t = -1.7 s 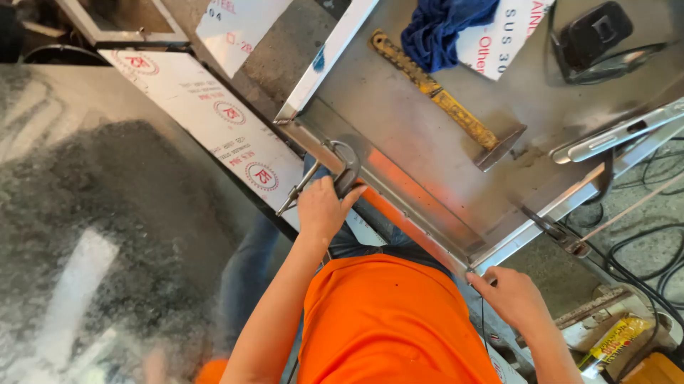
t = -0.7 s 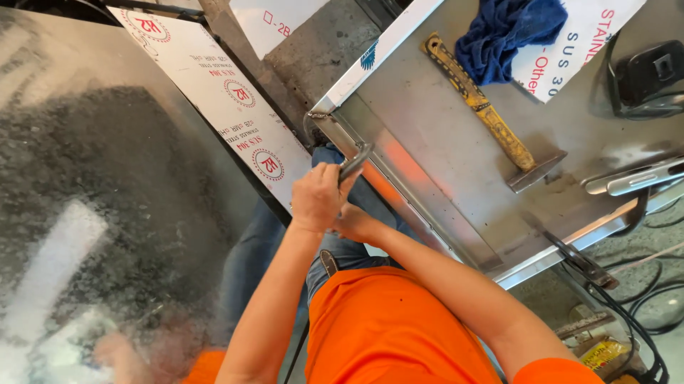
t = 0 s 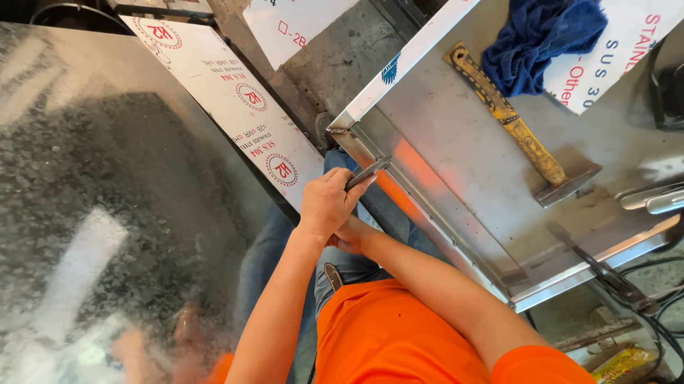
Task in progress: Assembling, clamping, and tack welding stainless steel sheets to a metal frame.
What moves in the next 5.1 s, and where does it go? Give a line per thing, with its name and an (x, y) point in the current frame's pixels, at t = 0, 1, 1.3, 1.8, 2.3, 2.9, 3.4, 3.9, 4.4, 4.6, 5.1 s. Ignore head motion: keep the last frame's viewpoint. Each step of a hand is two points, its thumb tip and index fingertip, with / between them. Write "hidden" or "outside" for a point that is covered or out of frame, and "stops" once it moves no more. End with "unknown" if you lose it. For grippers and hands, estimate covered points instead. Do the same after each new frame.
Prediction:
dark metal C-clamp: (361, 176) (356, 162) (360, 188) (268, 202) (223, 257) (388, 244) (427, 200) (395, 208) (387, 199) (385, 197) (364, 179)
left hand: (369, 181)/(348, 187) (364, 166)/(346, 179) (365, 191)/(352, 189) (231, 199)/(269, 215) (170, 269)/(230, 265) (346, 220)/(372, 218) (402, 208)/(417, 208) (373, 175)/(387, 176) (386, 156)/(398, 158) (386, 158)/(395, 161) (371, 146)/(378, 151)
right hand: (312, 219)/(310, 224) (355, 195)/(349, 194) (345, 193)/(339, 189) (308, 213)/(311, 195) (270, 251)/(268, 228) (441, 244)/(437, 236) (464, 164)/(474, 151) (406, 216)/(416, 208) (396, 225)/(410, 194) (387, 222)/(386, 201) (361, 189)/(368, 176)

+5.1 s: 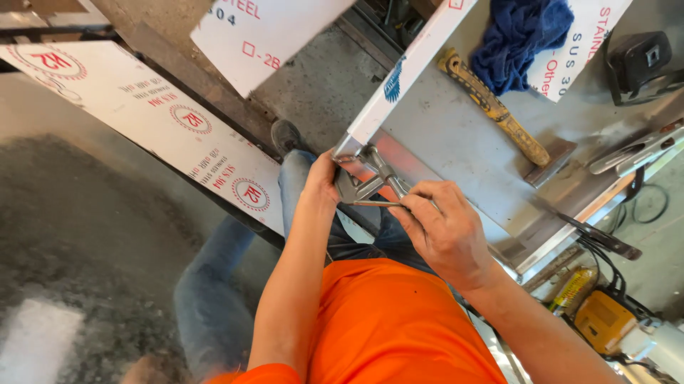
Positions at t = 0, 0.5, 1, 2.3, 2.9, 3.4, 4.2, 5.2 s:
dark metal C-clamp: (363, 188) (364, 195) (366, 199) (385, 200) (387, 196) (409, 174) (387, 178) (386, 150)
left hand: (343, 145)/(353, 149) (344, 164)/(359, 167) (327, 152)/(342, 163) (343, 211)/(356, 208) (334, 152)/(333, 160) (358, 110)/(356, 128) (363, 132)/(362, 148) (403, 72)/(394, 101)
right hand: (395, 211)/(405, 198) (419, 207)/(421, 197) (434, 224)/(437, 217) (460, 150)/(451, 143) (453, 208)/(444, 210) (481, 216)/(474, 210) (481, 212)/(481, 212) (451, 194)/(447, 195)

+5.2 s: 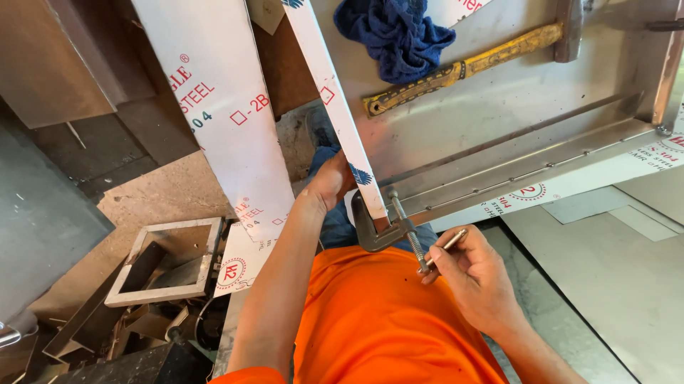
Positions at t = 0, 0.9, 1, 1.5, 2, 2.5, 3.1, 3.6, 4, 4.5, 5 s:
dark metal C-clamp: (383, 235) (374, 233) (376, 234) (374, 241) (365, 238) (365, 234) (362, 237) (363, 235) (365, 238) (374, 238) (376, 230)
left hand: (352, 144)/(373, 152) (365, 138)/(380, 158) (369, 137)/(392, 163) (381, 148)/(388, 160) (368, 139)/(388, 155) (379, 163)/(384, 163) (377, 174)/(384, 168) (371, 175)/(371, 171) (380, 181)/(383, 182) (372, 187)/(379, 191) (373, 178)/(376, 177)
right hand: (437, 252)/(437, 252) (435, 242)/(435, 239) (437, 240)/(437, 236) (428, 246)/(430, 243) (413, 248)/(415, 247) (413, 245)/(414, 247) (409, 246)/(408, 246) (414, 240)/(412, 238) (410, 243)/(410, 241) (425, 241)/(422, 237) (412, 296)/(418, 276)

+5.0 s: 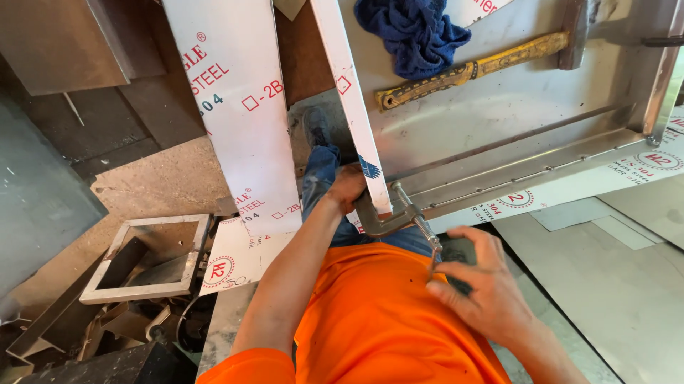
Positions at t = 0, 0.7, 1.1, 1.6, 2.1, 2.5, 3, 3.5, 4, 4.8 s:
right hand: (431, 289)/(436, 269) (410, 310)/(407, 264) (435, 284)/(455, 247) (428, 306)/(443, 265) (439, 271)/(472, 225) (412, 273)/(425, 233) (412, 314)/(412, 272) (415, 324)/(410, 280) (424, 265)/(429, 244) (419, 271)/(437, 266)

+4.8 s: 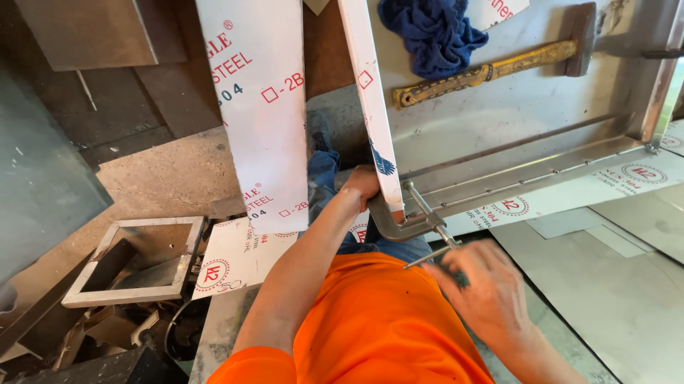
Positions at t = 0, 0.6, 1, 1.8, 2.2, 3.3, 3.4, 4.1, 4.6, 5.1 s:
dark metal C-clamp: (402, 228) (401, 228) (400, 229) (401, 225) (395, 223) (396, 220) (396, 219) (387, 229) stops
left hand: (394, 174)/(395, 176) (394, 173)/(395, 175) (393, 174)/(395, 175) (392, 172)/(395, 177) (393, 175)/(395, 181) (388, 168)/(392, 172) (386, 168)/(390, 172) (380, 171)/(382, 173) stops
right hand: (430, 267)/(449, 262) (440, 262)/(456, 230) (449, 237)/(444, 251) (452, 249)/(485, 229) (440, 239)/(448, 258) (458, 238)/(497, 221) (439, 246)/(465, 224) (439, 230)/(458, 246) (436, 242)/(457, 249) (429, 243)/(454, 248)

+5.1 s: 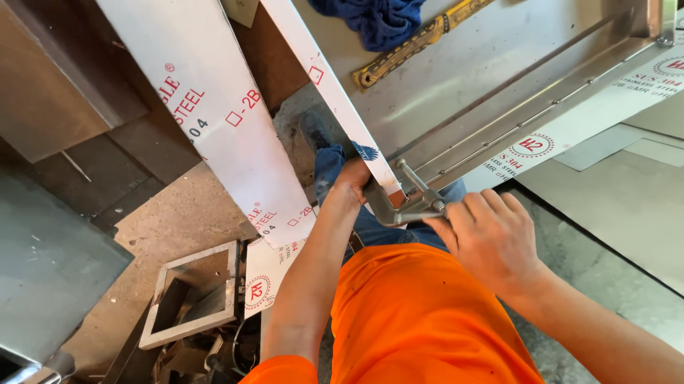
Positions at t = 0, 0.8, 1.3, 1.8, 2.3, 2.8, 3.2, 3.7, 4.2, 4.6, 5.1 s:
left hand: (381, 153)/(387, 157) (383, 154)/(387, 157) (381, 155)/(386, 157) (385, 156)/(387, 158) (384, 157)/(387, 160) (381, 156)/(384, 158) (381, 158)/(384, 159) (380, 160)/(383, 162) (378, 159)/(378, 159) (383, 159)/(386, 160) (343, 158)/(337, 156)
right hand: (432, 220)/(459, 221) (438, 206)/(436, 189) (423, 222)/(449, 213) (451, 208)/(478, 208) (435, 195)/(430, 185) (428, 241)/(433, 205) (420, 191)/(435, 192) (449, 193)/(470, 157) (429, 207)/(450, 214) (430, 206)/(442, 220) (500, 167)/(510, 162)

